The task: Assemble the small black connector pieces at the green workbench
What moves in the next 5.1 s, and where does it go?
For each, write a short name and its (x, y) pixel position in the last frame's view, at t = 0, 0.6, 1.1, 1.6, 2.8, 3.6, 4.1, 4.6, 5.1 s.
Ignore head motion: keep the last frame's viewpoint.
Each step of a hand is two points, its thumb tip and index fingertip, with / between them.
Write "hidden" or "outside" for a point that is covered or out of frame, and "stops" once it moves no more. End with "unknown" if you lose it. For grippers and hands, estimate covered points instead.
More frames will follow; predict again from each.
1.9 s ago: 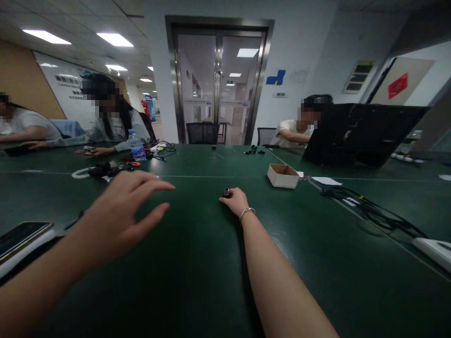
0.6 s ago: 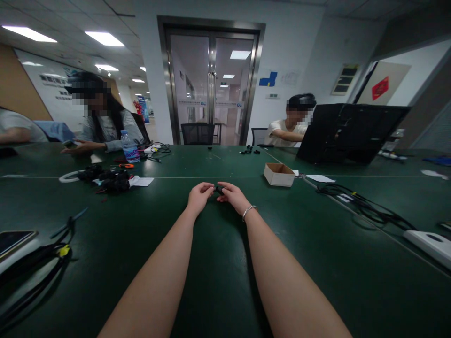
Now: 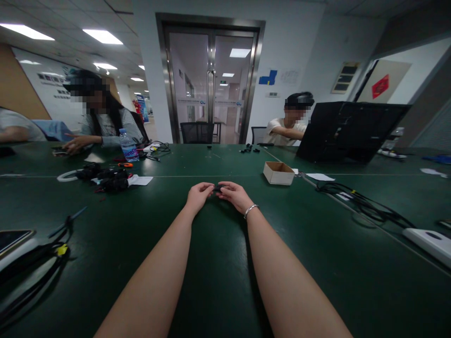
left hand: (215, 187)/(214, 186) (214, 183)/(212, 195) (211, 183)/(211, 198) (213, 184)/(212, 194) (212, 187)/(214, 185) stops

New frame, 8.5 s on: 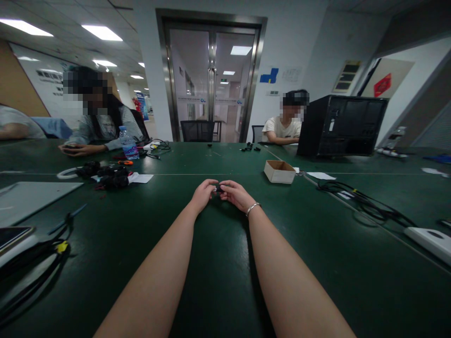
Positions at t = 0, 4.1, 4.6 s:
small black connector: (218, 189) (212, 187) (206, 184)
left hand: (214, 186)/(218, 184) (210, 181)/(213, 183) (202, 179)/(204, 180)
right hand: (218, 187)/(220, 184) (313, 219)/(306, 203) (206, 186)/(208, 185)

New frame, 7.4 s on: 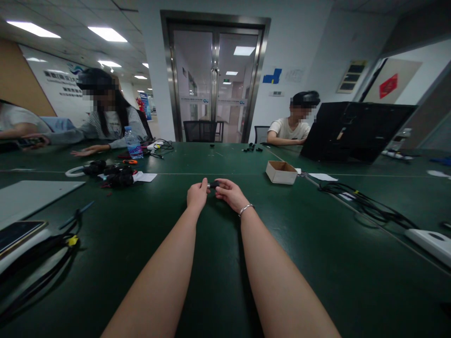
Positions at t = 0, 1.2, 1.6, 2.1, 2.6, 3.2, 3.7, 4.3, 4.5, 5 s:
left hand: (206, 178)/(208, 191) (212, 179)/(211, 179) (210, 180)/(212, 180) (209, 182)/(211, 180) (209, 183)/(211, 180) (210, 184)/(212, 180) (210, 180)/(213, 181) (213, 179)/(213, 184) stops
right hand: (214, 189)/(215, 181) (218, 178)/(221, 185) (218, 178)/(221, 185) (218, 178)/(220, 185) (217, 178)/(220, 186) (217, 178)/(220, 185) (217, 179)/(220, 186) (216, 183)/(219, 184) stops

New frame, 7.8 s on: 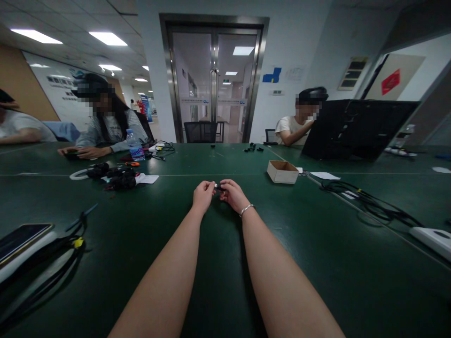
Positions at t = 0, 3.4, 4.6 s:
small black connector: (218, 186) (229, 186) (219, 185)
left hand: (214, 182)/(214, 187) (148, 208)/(148, 185) (215, 182)/(215, 183)

